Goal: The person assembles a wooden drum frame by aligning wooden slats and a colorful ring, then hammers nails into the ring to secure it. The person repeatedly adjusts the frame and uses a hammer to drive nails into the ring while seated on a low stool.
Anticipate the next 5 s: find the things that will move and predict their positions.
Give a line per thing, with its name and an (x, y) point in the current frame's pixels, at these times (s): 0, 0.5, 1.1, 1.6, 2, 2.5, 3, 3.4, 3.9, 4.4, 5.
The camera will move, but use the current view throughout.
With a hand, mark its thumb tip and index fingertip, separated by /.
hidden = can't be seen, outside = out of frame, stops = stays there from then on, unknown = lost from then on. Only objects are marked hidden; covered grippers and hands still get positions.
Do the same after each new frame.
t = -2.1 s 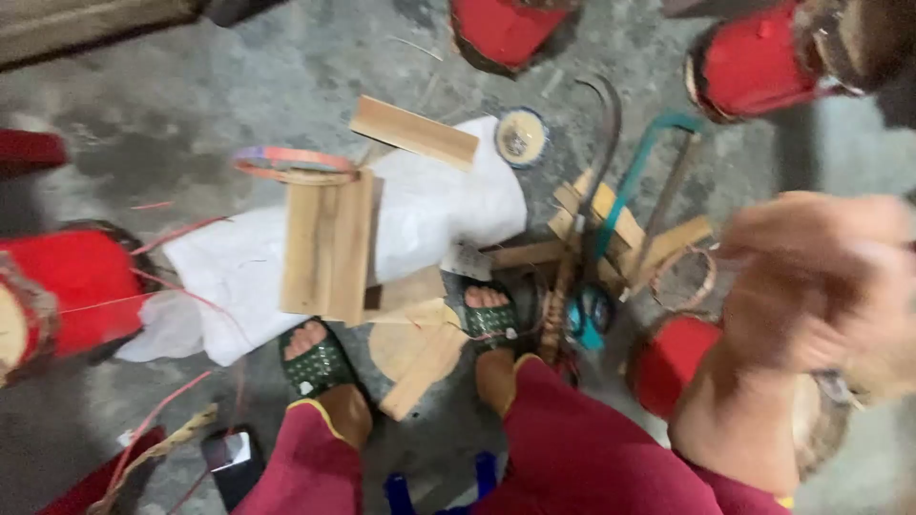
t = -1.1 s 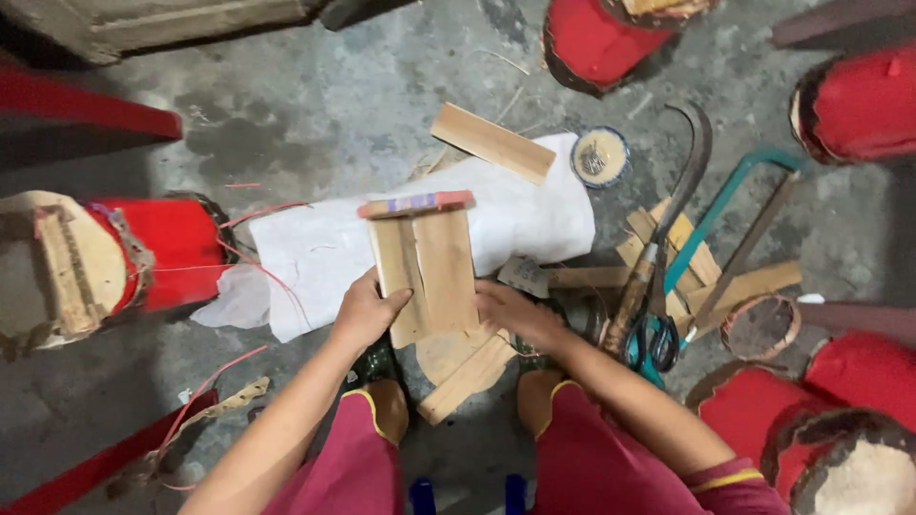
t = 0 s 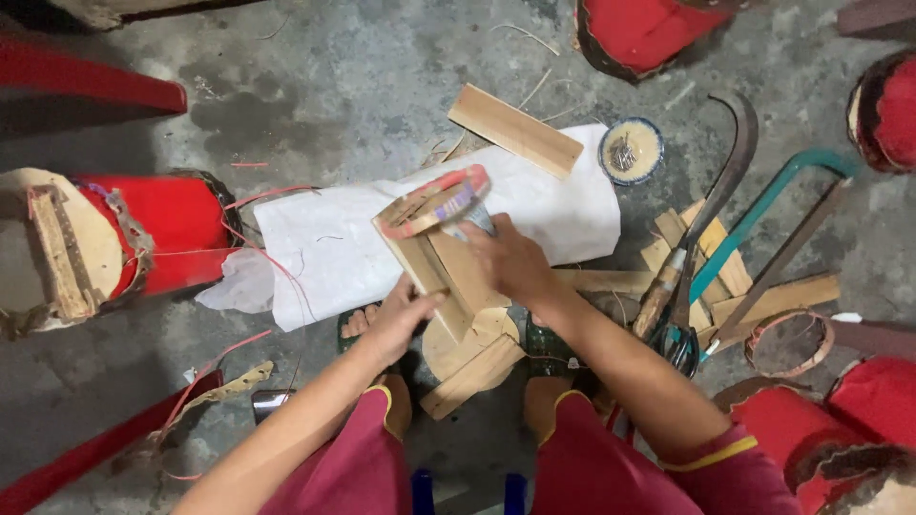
wooden slat drum frame with colorful ring: (437, 250) (420, 250) (389, 253) (402, 248) (400, 246) (398, 245) (419, 261) (404, 240) (410, 244) (393, 263) (421, 244)
piece of sandpaper: (474, 219) (461, 214) (427, 307) (429, 304) (410, 288) (438, 286) (466, 226) (369, 250) (367, 259) (390, 208) (388, 270)
left hand: (445, 293)/(434, 265) (410, 326)/(417, 300) (388, 316)/(405, 284) (385, 315)/(400, 289) (391, 317)/(405, 289) (390, 313)/(404, 284) (397, 325)/(410, 297) (398, 345)/(417, 297) (396, 325)/(400, 300) (401, 303)/(386, 273) (397, 302)/(397, 274)
right hand: (481, 248)/(459, 224) (487, 242)/(463, 226) (469, 308)/(446, 299) (470, 308)/(447, 287) (425, 303)/(416, 294) (462, 330)/(445, 325) (501, 263)/(458, 236) (399, 271)/(373, 259) (408, 279)/(378, 261) (431, 233)/(400, 208) (432, 287)/(400, 259)

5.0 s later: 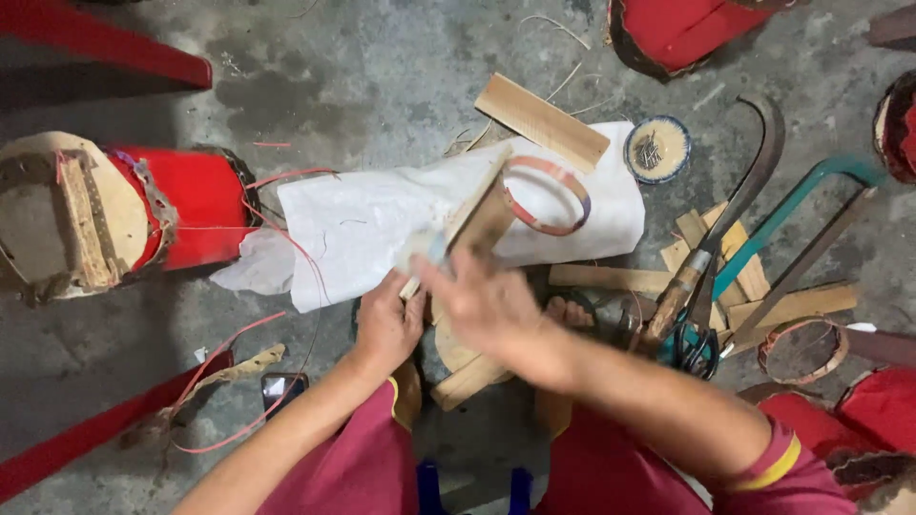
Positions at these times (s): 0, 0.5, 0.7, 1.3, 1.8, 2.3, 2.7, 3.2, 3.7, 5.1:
wooden slat drum frame with colorful ring: (487, 217) (449, 209) (442, 215) (443, 239) (455, 237) (445, 228) (442, 206) (439, 243) (429, 258) (426, 252)
piece of sandpaper: (422, 253) (645, 169) (621, 203) (605, 239) (612, 246) stops
left hand: (423, 288)/(425, 260) (378, 251)/(384, 221) (404, 260)/(391, 240) (424, 296)/(412, 277) (438, 303)/(429, 298) (450, 295)/(445, 308) (441, 350)/(443, 339) (428, 249)/(413, 231) (407, 253)/(397, 212) (425, 258)/(421, 233)
right hand: (460, 275)/(430, 244) (627, 195)/(628, 131) (610, 228)/(601, 183) (557, 260)/(560, 232) (481, 258)/(470, 245) (481, 239)/(476, 231) (496, 220)/(493, 204) (500, 250)/(491, 239) (560, 168)/(572, 128) (470, 273)/(457, 261)

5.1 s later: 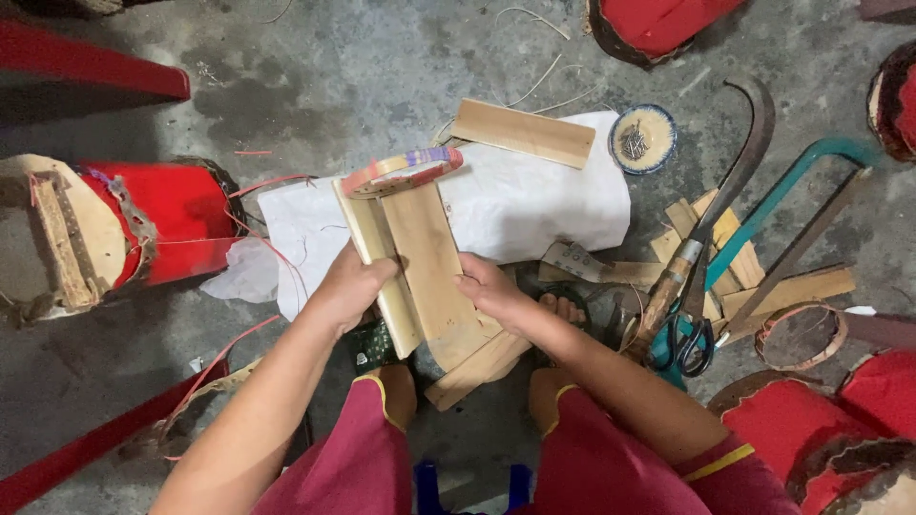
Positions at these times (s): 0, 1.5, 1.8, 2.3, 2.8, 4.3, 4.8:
wooden slat drum frame with colorful ring: (408, 255) (390, 247) (389, 244) (463, 297) (513, 302) (504, 279) (469, 271)
single wooden slat: (524, 133) (510, 283) (492, 296) (474, 196) hidden (434, 275) (429, 276)
left hand: (404, 263)/(401, 237) (393, 264)/(358, 187) (371, 261)/(357, 202) (445, 278)/(455, 269) (485, 287)/(489, 276) (417, 298)/(415, 304) (415, 290)/(414, 295)
right hand: (455, 274)/(442, 262) (512, 305)/(507, 271) (515, 314)/(497, 281) (510, 281)/(497, 254) (543, 338)/(521, 304) (509, 284)/(539, 222) (476, 282)/(507, 211)

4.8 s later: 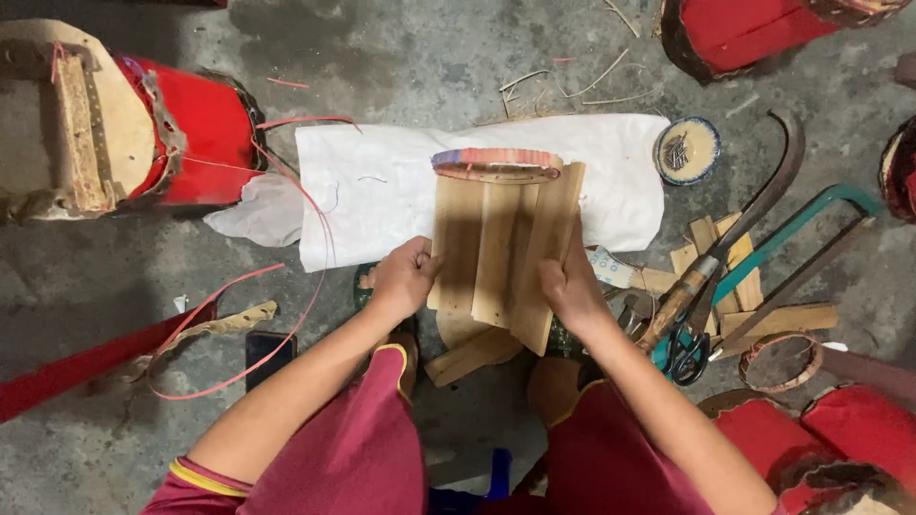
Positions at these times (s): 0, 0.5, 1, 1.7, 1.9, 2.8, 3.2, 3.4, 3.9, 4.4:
left hand: (438, 259)/(434, 263) (433, 263)/(430, 262) (480, 253)/(483, 207) (460, 238)/(436, 210) (451, 243)/(437, 197) (474, 220)/(472, 213) (462, 201)/(442, 171) (473, 192)/(462, 146) (473, 186)/(476, 158) (470, 185)/(475, 160)
right hand: (536, 255)/(573, 190) (530, 271)/(562, 211) (525, 275)/(551, 220) (528, 273)/(560, 228) (531, 273)/(561, 227) (542, 278)/(583, 205) (548, 265)/(591, 200) (547, 262)/(582, 196) (543, 268)/(569, 215) (543, 277)/(563, 225)

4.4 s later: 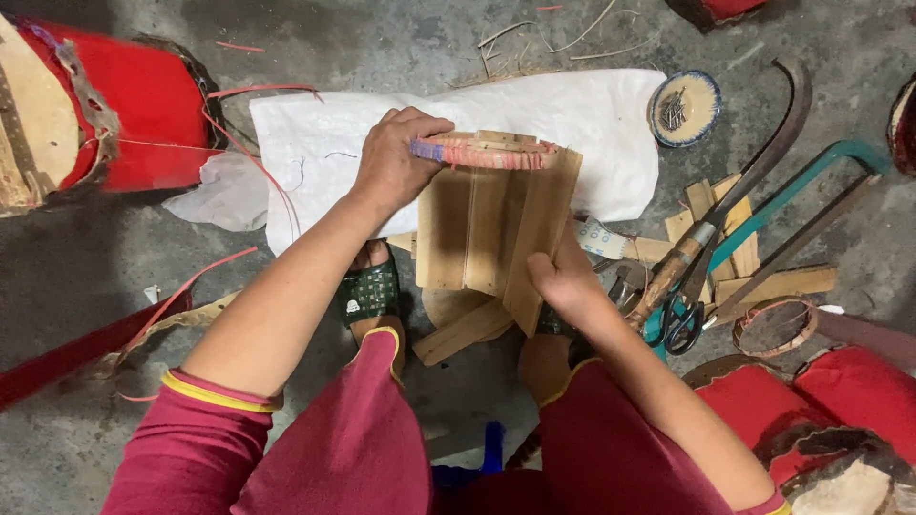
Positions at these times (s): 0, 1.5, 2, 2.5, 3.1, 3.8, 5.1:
wooden slat drum frame with colorful ring: (515, 226) (513, 229) (509, 230) (493, 236) stops
small blue-rimmed bowl of nails: (684, 107) (684, 107) (684, 107) (684, 107) (679, 105) (686, 140) (696, 161)
right hand: (530, 258)/(550, 201) (581, 182)/(585, 139) (543, 186)/(534, 154) (688, 167)/(683, 150) (670, 121)/(675, 117) (691, 166)/(695, 158) (713, 161)/(711, 160)

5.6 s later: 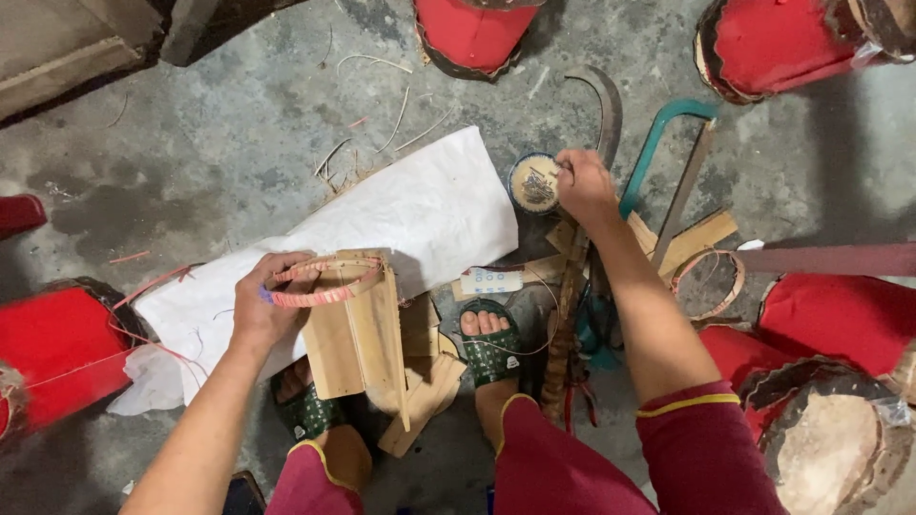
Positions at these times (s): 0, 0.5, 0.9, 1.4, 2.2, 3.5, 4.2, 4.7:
wooden slat drum frame with colorful ring: (369, 326) (371, 327) (371, 325) (370, 326) (376, 324) (392, 326) (379, 343) (369, 344)
single wooden slat: (331, 340) (331, 340) (329, 339) (329, 339) (321, 339) (328, 341) (314, 344) (306, 345)
small metal nail: hidden hidden hidden (538, 184) (409, 203) hidden hidden hidden
left hand: (316, 271)/(308, 257) (317, 271)/(308, 256) (316, 271)/(309, 257) (314, 270)/(307, 255) (309, 281)/(310, 258) (318, 279)/(316, 259) (310, 280)/(321, 253) (308, 400)/(313, 406)
right hand: (560, 171)/(557, 162) (532, 175)/(534, 179) (551, 173)/(552, 172) (544, 181)/(534, 180) (419, 206)/(405, 198) (350, 214)/(341, 229) (329, 266)/(345, 267) (321, 269)/(344, 270)

